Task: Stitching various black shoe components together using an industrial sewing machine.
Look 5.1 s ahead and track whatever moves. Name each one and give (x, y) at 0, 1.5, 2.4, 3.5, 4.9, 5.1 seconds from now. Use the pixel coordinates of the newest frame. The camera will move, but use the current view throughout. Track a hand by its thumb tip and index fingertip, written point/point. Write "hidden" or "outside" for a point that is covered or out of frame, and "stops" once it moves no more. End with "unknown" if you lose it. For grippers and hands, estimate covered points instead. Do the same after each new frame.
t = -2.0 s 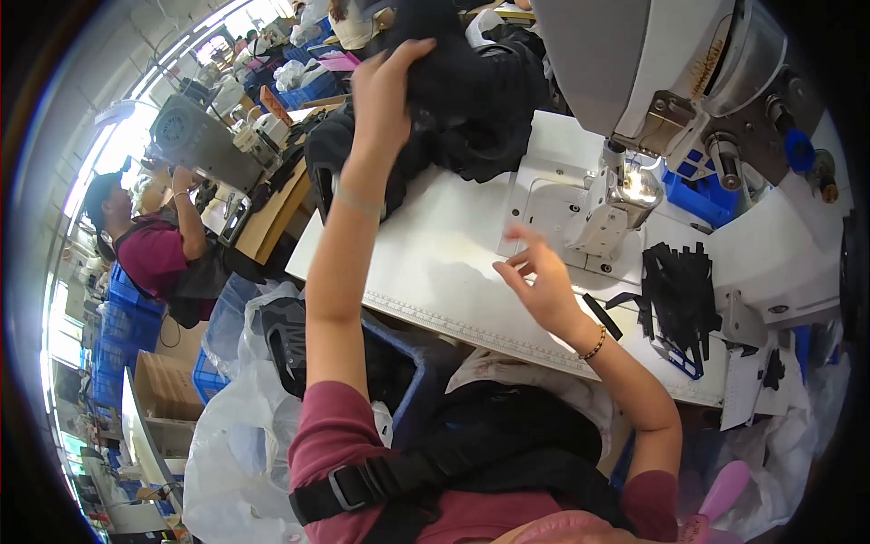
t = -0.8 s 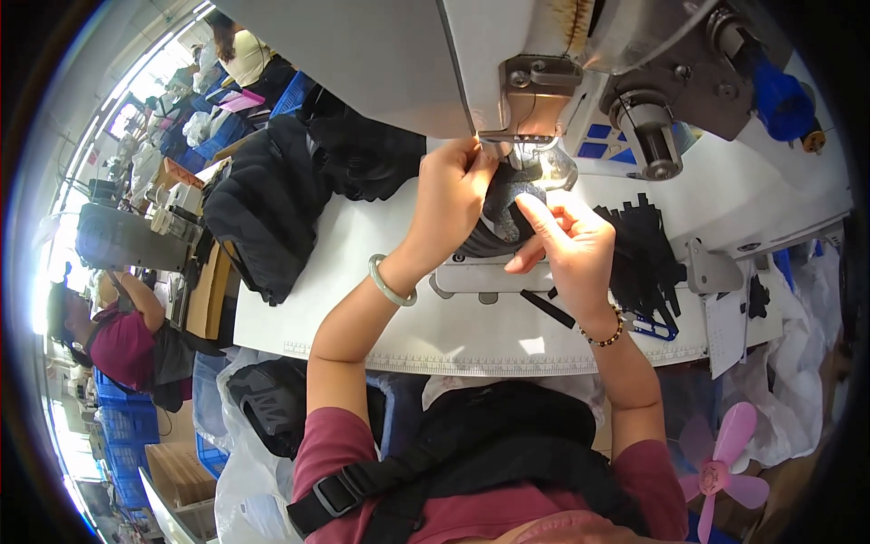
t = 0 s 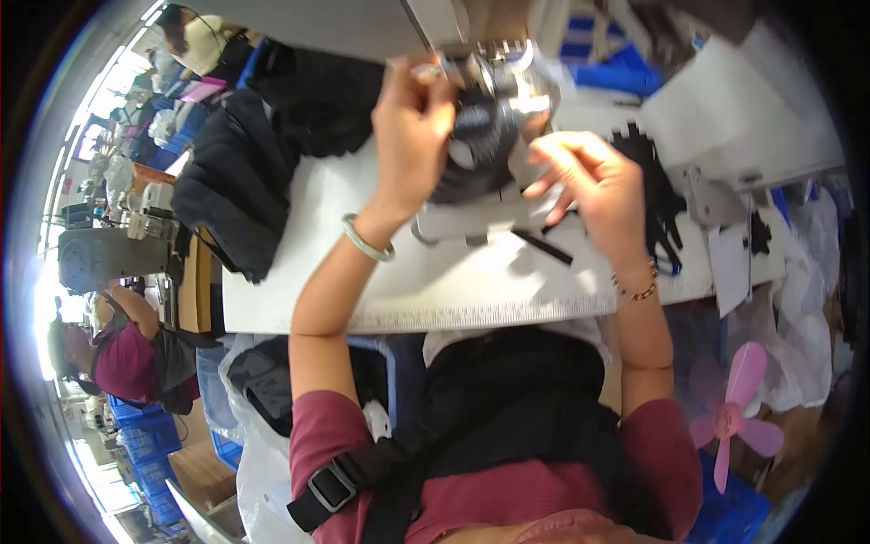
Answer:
black shoe upper: (476, 152) (455, 151) (455, 151) (457, 175) stops
black webbing strip: (542, 246) (540, 231) (526, 207) (488, 127) (486, 122) (482, 116)
left hand: (452, 87)/(438, 86) (529, 225)/(537, 209) (508, 206)/(503, 204) (466, 110)/(466, 125) (472, 111)/(466, 125) (465, 103)/(467, 113)
right hand: (545, 154)/(538, 155) (552, 226)/(554, 222) (542, 227)/(536, 191) (504, 160)/(506, 121) (493, 173)/(502, 132) (493, 161)/(503, 121)

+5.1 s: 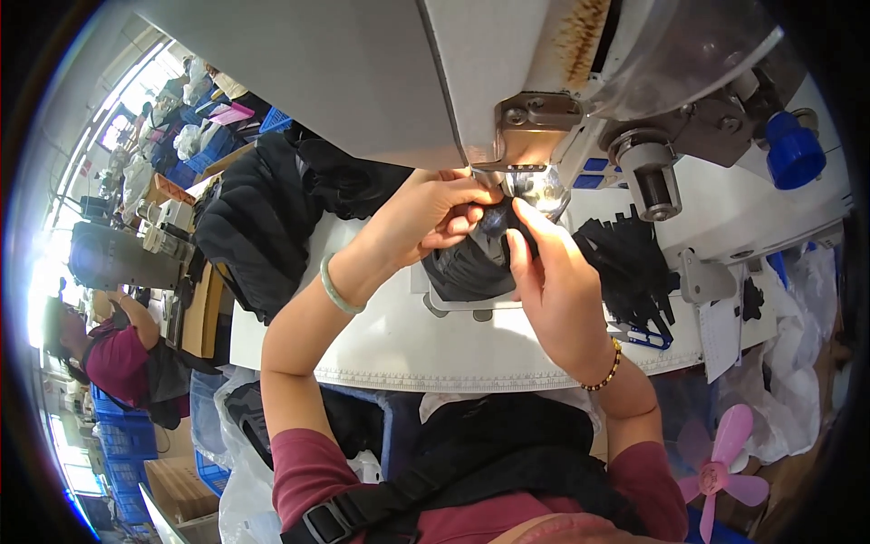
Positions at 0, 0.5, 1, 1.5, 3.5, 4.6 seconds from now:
black shoe upper: (473, 260) (480, 256) (430, 295) (383, 292) (338, 303) (256, 296)
black webbing strip: (502, 205) (514, 202) (458, 229) (395, 261) (377, 285) hidden
left hand: (488, 190)/(488, 199) (491, 177)/(483, 190) (431, 284)/(435, 271) (383, 275)/(382, 228) (308, 304)/(347, 285) (229, 313)/(232, 296)
right hand: (508, 247)/(520, 212) (520, 235)/(549, 233) (456, 330)/(479, 296) (406, 282)/(393, 260) (382, 306)/(364, 279) (321, 365)/(308, 353)

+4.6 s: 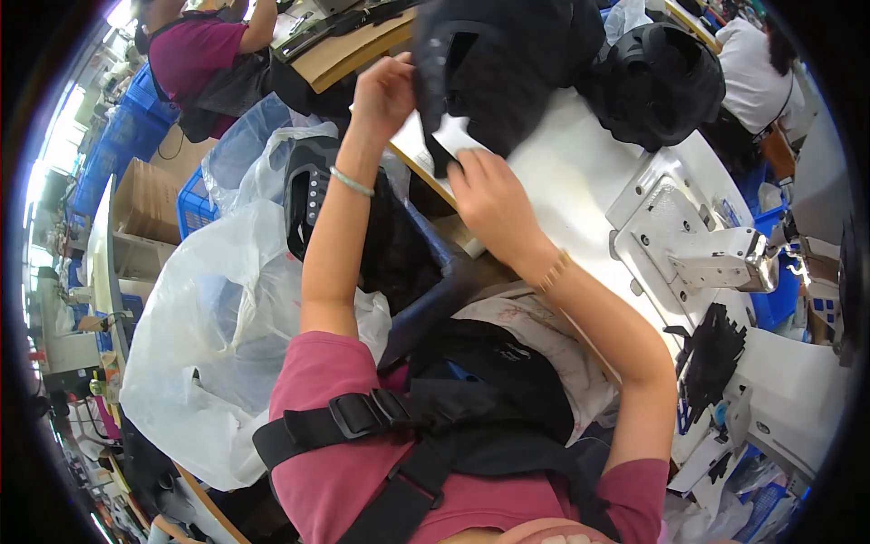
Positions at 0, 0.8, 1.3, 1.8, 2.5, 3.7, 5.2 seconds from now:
black shoe upper: (469, 79) (475, 49) stops
black shoe upper: (658, 82) (658, 82) (680, 87) (644, 56) (703, 252) (704, 250) (700, 237)
black webbing strip: (678, 332) (678, 332) (678, 332) (678, 332) (678, 332) (678, 332) (668, 351)
left hand: (414, 66)/(433, 57) outside (687, 70)/(680, 49) (631, 55)/(637, 64) (749, 210)/(734, 221) (748, 221)/(744, 229) (661, 318)/(678, 325)
right hand: (467, 192)/(467, 171) (426, 154)/(431, 146) (592, 264)/(589, 241) (657, 250)/(681, 218) (737, 274)/(722, 293) (727, 278)/(721, 277) (671, 359)/(668, 351)

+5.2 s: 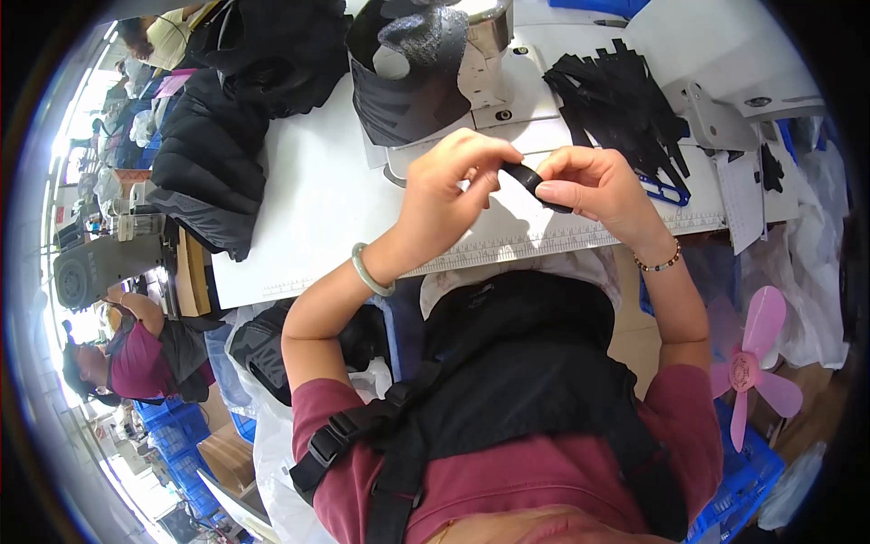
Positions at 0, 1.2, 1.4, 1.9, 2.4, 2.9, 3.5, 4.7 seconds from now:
black webbing strip: (534, 186) (554, 168) (542, 174) (531, 158) (544, 173) (532, 167) (519, 166) (494, 158)
left hand: (491, 171)/(511, 155) (522, 149)/(537, 159) (520, 147)/(540, 160) (524, 138)/(535, 140) (511, 172)/(537, 145) (517, 164)/(526, 139) (506, 161)/(517, 137) (489, 158)/(484, 161)
right hand: (542, 192)/(535, 187) (538, 131)/(542, 94) (534, 143)/(533, 120) (540, 140)/(531, 138) (550, 174)/(545, 167) (540, 165)/(543, 152) (528, 155)/(532, 149) (507, 180)/(500, 147)

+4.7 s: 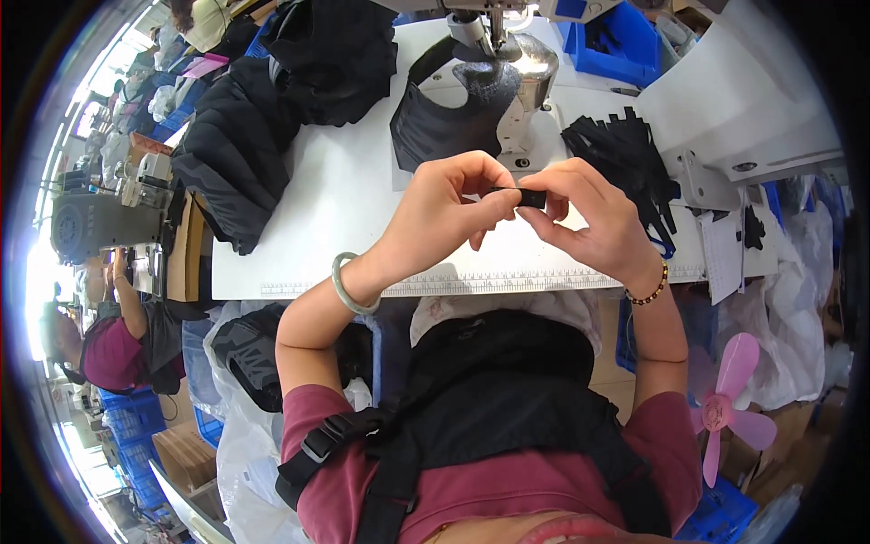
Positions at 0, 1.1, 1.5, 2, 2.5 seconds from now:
black shoe upper: (453, 116) (456, 148) stops
black webbing strip: (522, 197) (491, 77) stops
left hand: (517, 197)/(510, 199) (472, 69)/(473, 86) (477, 66)/(476, 87) (474, 76)/(460, 96) (478, 68)/(461, 91)
right hand: (527, 218)/(528, 188) (511, 115)/(529, 107) (509, 122)/(512, 87) (504, 119)/(507, 86) (508, 101)/(517, 75)

